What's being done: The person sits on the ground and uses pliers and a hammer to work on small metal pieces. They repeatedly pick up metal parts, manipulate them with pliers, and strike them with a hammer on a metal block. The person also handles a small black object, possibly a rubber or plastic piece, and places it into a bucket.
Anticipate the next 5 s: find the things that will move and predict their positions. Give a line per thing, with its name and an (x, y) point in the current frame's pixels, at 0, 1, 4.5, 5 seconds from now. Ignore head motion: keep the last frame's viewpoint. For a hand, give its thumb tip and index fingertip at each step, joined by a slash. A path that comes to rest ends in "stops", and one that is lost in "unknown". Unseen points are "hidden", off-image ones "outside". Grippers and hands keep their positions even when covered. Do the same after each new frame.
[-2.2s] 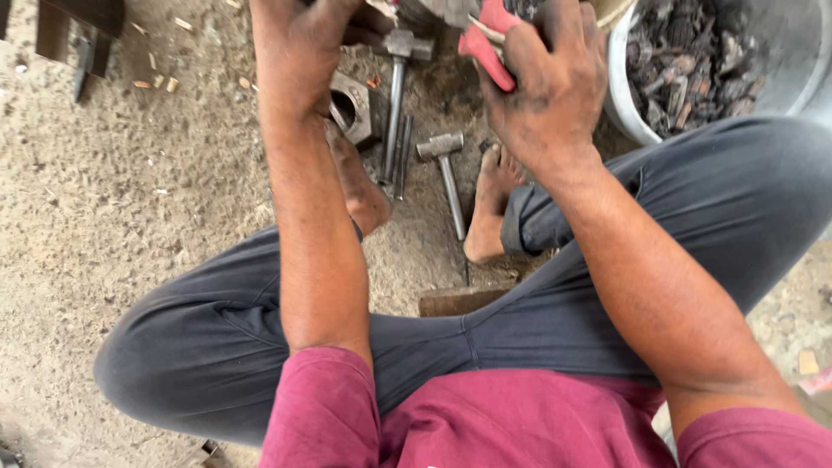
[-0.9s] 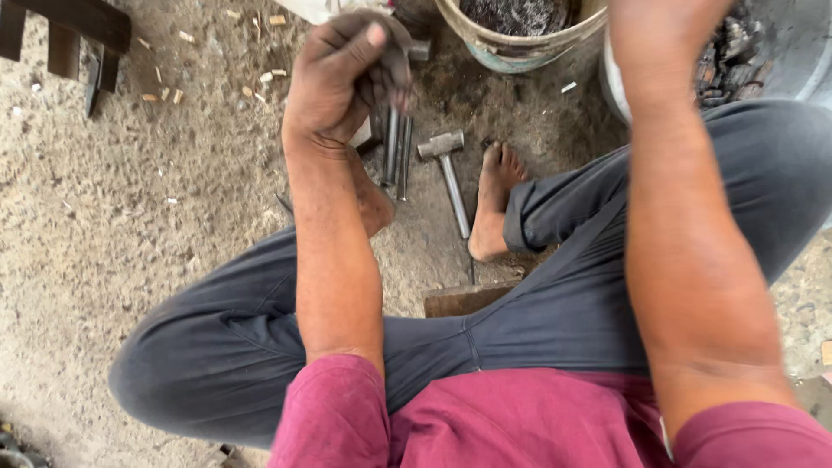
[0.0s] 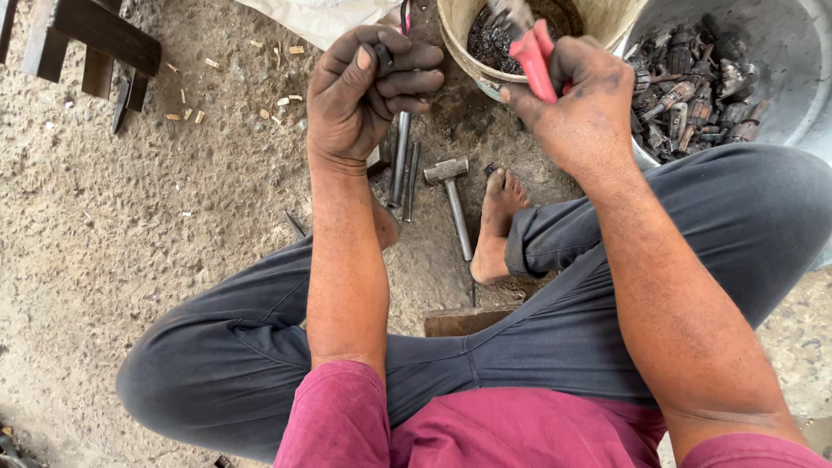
red-handled pliers: (526, 39) (481, 142) (528, 169) (528, 169)
left hand: (359, 49)/(394, 39) (364, 92)/(362, 91) unknown
right hand: (508, 96)/(552, 95) (490, 160)/(491, 154) (478, 132)/(485, 130) (455, 130)/(467, 119)

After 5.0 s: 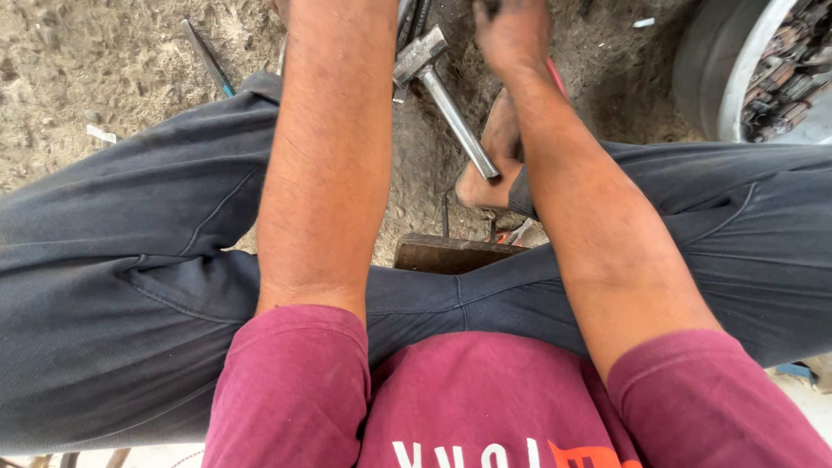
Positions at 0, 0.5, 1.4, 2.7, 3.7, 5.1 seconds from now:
right hand: (479, 5)/outside outside outside (489, 20)/(495, 23) (485, 20)/(496, 29) (479, 11)/(495, 10)

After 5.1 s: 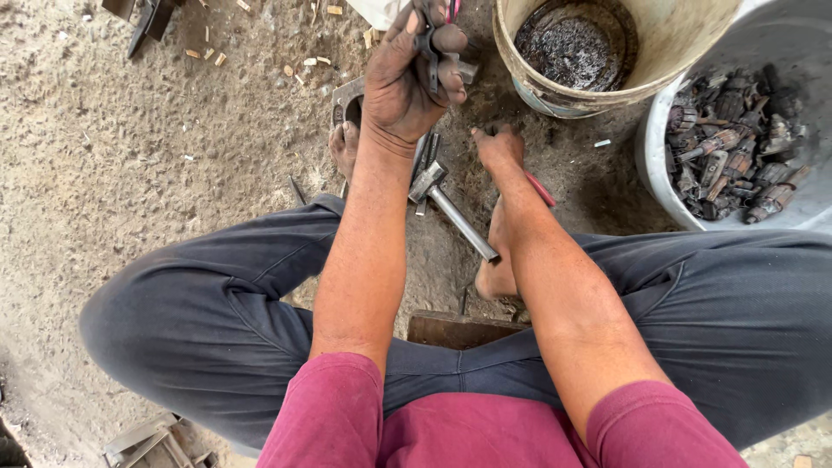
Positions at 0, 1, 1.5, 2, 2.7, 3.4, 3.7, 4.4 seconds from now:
red-handled pliers: (538, 190) (538, 190) (538, 190) (497, 149) (502, 149) (478, 157) hidden hidden
left hand: (402, 25)/(437, 13) (403, 5)/(448, 20) unknown
right hand: (474, 130)/(488, 128) (480, 133)/(493, 135) (510, 135)/(529, 132) (495, 156)/(510, 148) (548, 113)/(568, 107) (487, 165)/(492, 157) unknown

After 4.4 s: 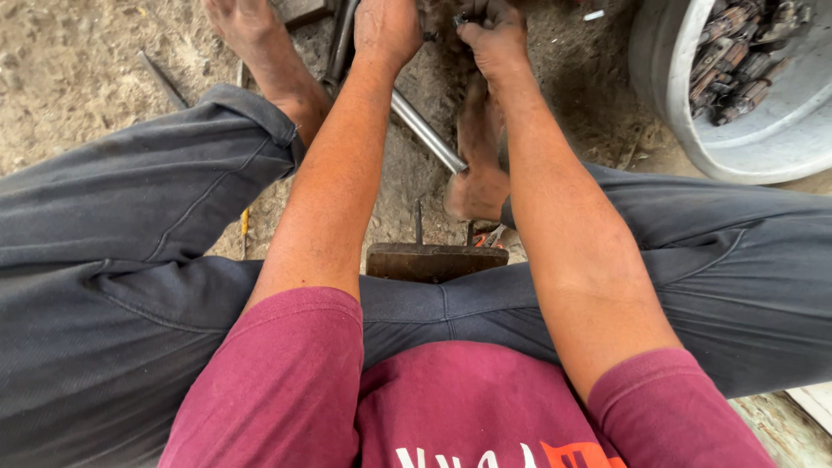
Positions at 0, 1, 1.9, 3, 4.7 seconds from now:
red-handled pliers: hidden (539, 14) (497, 39) outside (490, 54)
small black motor part: hidden (442, 7) hidden outside outside
left hand: (404, 14)/(405, 11) (435, 8)/outside outside outside outside
right hand: (459, 27)/(463, 17) (447, 13)/(449, 8) (496, 50)/(516, 35) (605, 37)/(637, 13) (503, 90)/(519, 69)

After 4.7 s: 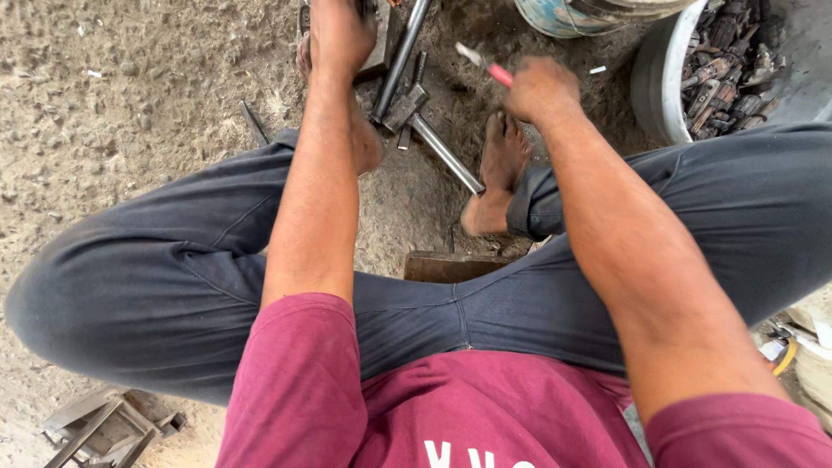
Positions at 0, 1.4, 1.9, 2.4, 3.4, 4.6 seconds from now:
red-handled pliers: (497, 73) hidden (526, 98) stops
small steel hammer: (429, 135) (429, 135) (429, 135) (429, 135) (429, 135) (427, 4)
steel punch rod: (415, 88) hidden (318, 0) (332, 5) (359, 13) (375, 13)

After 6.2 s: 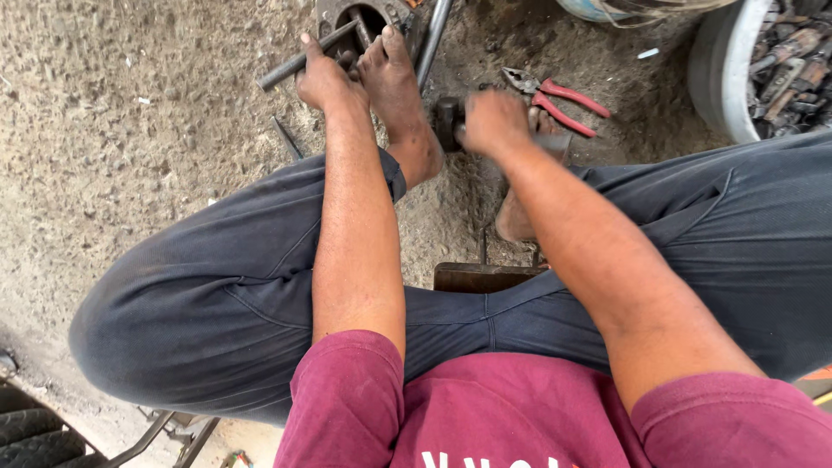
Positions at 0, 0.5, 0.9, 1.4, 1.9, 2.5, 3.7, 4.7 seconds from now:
small steel hammer: (494, 131) (516, 79) stops
steel punch rod: (307, 56) (321, 73) (333, 86) stops
small black motor part: hidden (420, 15) (421, 6) outside outside outside outside outside
left hand: (303, 39)/(317, 51) (307, 44)/(277, 56) (413, 21)/(404, 1) outside outside outside outside outside
right hand: (470, 128)/(477, 105) (429, 7)/outside (422, 7)/outside outside outside outside outside outside

